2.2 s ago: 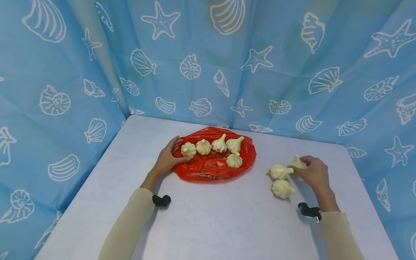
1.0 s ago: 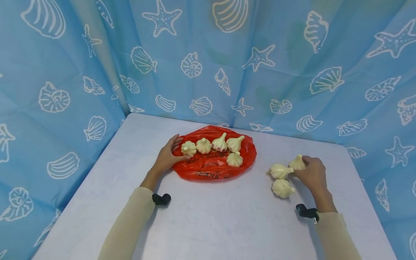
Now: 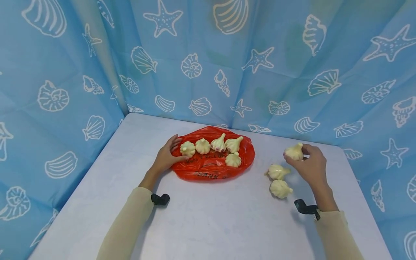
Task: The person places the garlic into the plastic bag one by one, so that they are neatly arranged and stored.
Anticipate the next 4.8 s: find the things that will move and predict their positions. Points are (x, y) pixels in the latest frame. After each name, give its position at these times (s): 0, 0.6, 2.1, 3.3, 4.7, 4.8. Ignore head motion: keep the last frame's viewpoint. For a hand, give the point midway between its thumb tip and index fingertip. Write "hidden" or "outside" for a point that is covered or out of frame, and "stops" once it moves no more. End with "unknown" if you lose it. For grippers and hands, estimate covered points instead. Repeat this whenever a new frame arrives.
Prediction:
white garlic bulb: (294, 152) (283, 148) (223, 147) (217, 156) stops
right hand: (292, 150) (280, 146) (224, 145) (218, 154) (221, 156) (221, 155)

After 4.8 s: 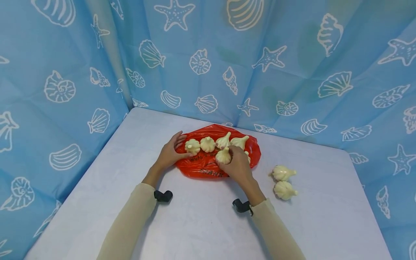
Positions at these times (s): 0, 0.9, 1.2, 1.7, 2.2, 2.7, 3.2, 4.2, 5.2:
white garlic bulb: (281, 173) (281, 173) (281, 173) (281, 173) (281, 173) (281, 173) (284, 171) (286, 167) (275, 160)
right hand: (226, 154) (231, 146) (244, 143) (272, 145) (288, 155) (286, 164) (282, 168) (282, 165) (274, 157)

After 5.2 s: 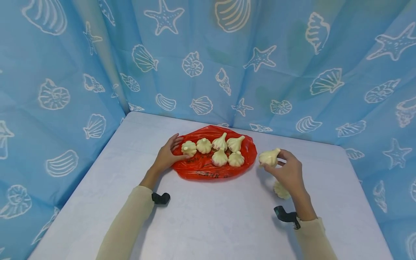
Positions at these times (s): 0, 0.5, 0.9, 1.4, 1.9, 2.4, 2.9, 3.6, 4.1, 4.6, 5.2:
white garlic bulb: (268, 158) (258, 151) (241, 146) (219, 149) (208, 154) (203, 157) (204, 158) stops
right hand: (269, 156) (259, 150) (242, 145) (221, 147) (211, 153) (206, 155) (207, 155) (208, 156) (208, 156) (209, 153) (228, 148)

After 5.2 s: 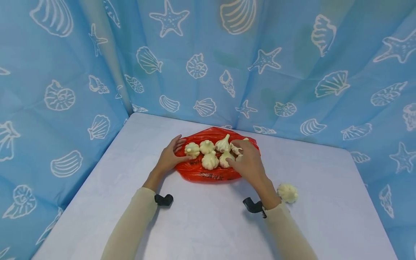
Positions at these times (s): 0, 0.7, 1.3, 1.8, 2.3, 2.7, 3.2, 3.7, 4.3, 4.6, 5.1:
white garlic bulb: (288, 193) (288, 193) (288, 193) (287, 191) (287, 191) (287, 191) (288, 189) (286, 185) (280, 180) (275, 176) (268, 169)
right hand: (232, 150) (278, 156) (285, 174) (286, 182) (285, 186) (284, 187) (285, 186) (284, 183) (278, 177) (273, 174) (265, 166)

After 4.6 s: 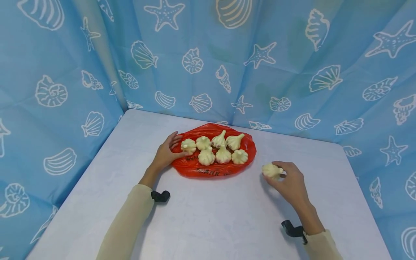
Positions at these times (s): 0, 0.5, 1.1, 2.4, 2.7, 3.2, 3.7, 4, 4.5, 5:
white garlic bulb: (271, 170) (264, 163) (247, 154) (199, 148) (194, 153) (191, 155) (189, 157) stops
right hand: (269, 168) (261, 161) (248, 152) (200, 148) (194, 151) (193, 154) stops

